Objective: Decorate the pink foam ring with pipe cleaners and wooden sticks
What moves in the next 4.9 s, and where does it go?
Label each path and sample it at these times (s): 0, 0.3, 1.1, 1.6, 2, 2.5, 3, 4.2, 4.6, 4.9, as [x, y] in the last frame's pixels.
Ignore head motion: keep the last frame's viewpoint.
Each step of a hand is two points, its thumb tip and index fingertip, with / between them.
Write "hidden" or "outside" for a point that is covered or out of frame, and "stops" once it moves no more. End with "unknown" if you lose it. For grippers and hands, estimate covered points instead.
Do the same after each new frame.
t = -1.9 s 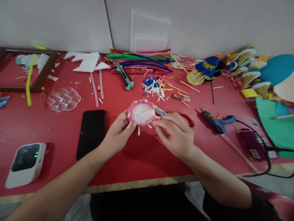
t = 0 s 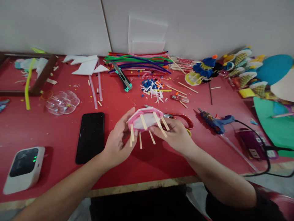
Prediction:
pink foam ring with wooden sticks and pipe cleaner: [145, 120] [142, 122] [142, 122] [143, 123] [143, 123] [151, 113] [149, 116] [139, 111] [133, 108] [129, 106]
left hand: [137, 133]/[136, 109] [139, 132]/[139, 117] [141, 132]/[137, 119] [144, 131]/[138, 125] [144, 130]/[139, 124] [140, 140]/[137, 115] [146, 132]/[143, 124] [139, 123]/[137, 116] [134, 120]/[131, 119] [130, 118]/[128, 115]
right hand: [149, 128]/[150, 133] [145, 133]/[152, 137] [147, 132]/[151, 135] [147, 131]/[154, 137] [148, 131]/[153, 137] [151, 126]/[150, 129] [148, 130]/[147, 131] [149, 129]/[148, 129] [150, 132]/[143, 132] [153, 131]/[146, 132]

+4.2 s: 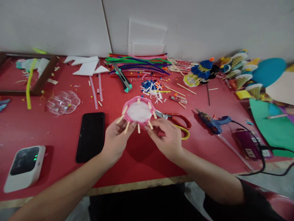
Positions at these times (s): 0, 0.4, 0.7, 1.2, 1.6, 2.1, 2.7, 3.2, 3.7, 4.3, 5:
pink foam ring with wooden sticks and pipe cleaner: [139, 111] [133, 108] [129, 106] [136, 110] [138, 113] [140, 115] [142, 117] [142, 116] [142, 115] [146, 114] [145, 115]
left hand: [138, 123]/[136, 116] [134, 120]/[131, 119] [130, 117]/[128, 114] [134, 121]/[133, 115] [136, 123]/[134, 120] [138, 126]/[137, 121] [137, 126]/[135, 125] [138, 126]/[136, 124] [139, 125]/[137, 123] [143, 129]/[141, 120] [133, 121]/[132, 119]
right hand: [149, 128]/[147, 129] [149, 131]/[143, 131] [152, 130]/[146, 132] [159, 120]/[158, 122] [157, 124]/[147, 123] [156, 126]/[142, 125] [148, 133]/[141, 129] [146, 134]/[138, 130] [148, 132]/[139, 130] [149, 132]/[139, 127] [154, 130]/[145, 131]

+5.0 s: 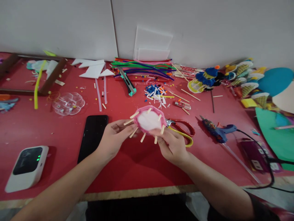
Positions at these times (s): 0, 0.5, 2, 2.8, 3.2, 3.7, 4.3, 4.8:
pink foam ring with wooden sticks and pipe cleaner: [150, 120] [146, 125] [145, 125] [151, 119] [154, 118] [156, 117] [157, 116] [150, 119]
left hand: [138, 126]/[136, 123] [140, 127]/[138, 126] [136, 129]/[136, 123] [131, 120]/[133, 114] [118, 112]/[119, 113] [121, 114]/[118, 116] [134, 123]/[130, 125] [144, 131]/[142, 126]
right hand: [157, 136]/[148, 136] [156, 139]/[144, 140] [154, 141]/[145, 139] [159, 137]/[149, 133] [161, 136]/[151, 131] [162, 134]/[153, 130] [163, 132]/[157, 129] [152, 135]/[146, 131]

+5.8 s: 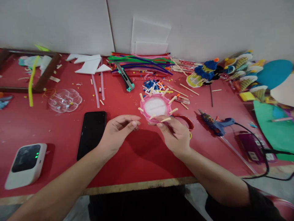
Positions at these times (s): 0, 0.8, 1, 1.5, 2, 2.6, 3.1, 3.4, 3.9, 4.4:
pink foam ring with wooden sticks and pipe cleaner: [156, 108] [156, 108] [156, 108] [156, 107] [181, 94] [161, 102] [146, 114] stops
left hand: [139, 125]/[137, 120] [140, 127]/[138, 120] [142, 128]/[138, 121] [133, 121]/[133, 120] [133, 109]/[134, 107] [154, 121]/[152, 111] [143, 122]/[140, 122] [143, 125]/[141, 124] [142, 124]/[140, 125] [147, 131]/[143, 126]
right hand: [158, 125]/[154, 120] [159, 124]/[154, 120] [158, 125]/[154, 120] [159, 124]/[155, 120] [180, 109]/[176, 108] [163, 117]/[159, 114] [151, 130]/[144, 129] [150, 132]/[142, 131] [151, 131]/[146, 129] [152, 131]/[147, 129]

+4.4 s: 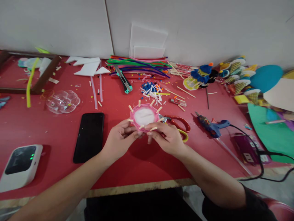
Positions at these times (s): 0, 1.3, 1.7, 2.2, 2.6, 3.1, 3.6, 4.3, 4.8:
pink foam ring with wooden sticks and pipe cleaner: [144, 117] [146, 117] [142, 116] [142, 116] [138, 113] [137, 111] [139, 114] [138, 114] [146, 121]
left hand: [143, 133]/[140, 127] [143, 129]/[140, 124] [139, 126]/[139, 121] [139, 126]/[140, 121] [136, 123]/[135, 119] [136, 123]/[134, 119] [137, 124]/[135, 121] [136, 124]/[135, 123] [142, 130]/[143, 121]
right hand: [149, 133]/[144, 131] [148, 134]/[140, 132] [149, 132]/[145, 131] [149, 132]/[145, 133] [150, 131]/[145, 129] [151, 128]/[148, 127] [153, 129]/[146, 131] [153, 131]/[146, 130] [158, 129]/[153, 130]

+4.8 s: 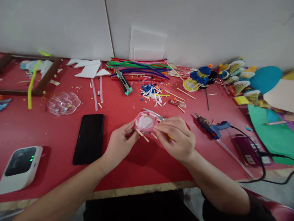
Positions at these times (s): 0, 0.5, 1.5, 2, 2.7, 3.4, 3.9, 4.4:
pink foam ring with wooden sticks and pipe cleaner: [146, 123] [146, 123] [153, 139] [154, 140] [141, 121] [137, 114] [142, 121] [147, 127]
blue hot glue gun: [211, 128] [211, 128] [211, 128] [211, 128] hidden hidden [193, 131] [171, 133]
left hand: [142, 132]/[143, 122] [142, 132]/[143, 122] [150, 141]/[152, 137] [150, 142]/[155, 138] [136, 125]/[133, 127] [133, 122]/[131, 118] [138, 127]/[138, 128] [142, 132]/[145, 132]
right hand: [158, 130]/[152, 131] [163, 123]/[161, 120] [159, 131]/[162, 124] [162, 126]/[163, 119] [187, 103]/[189, 97] unknown

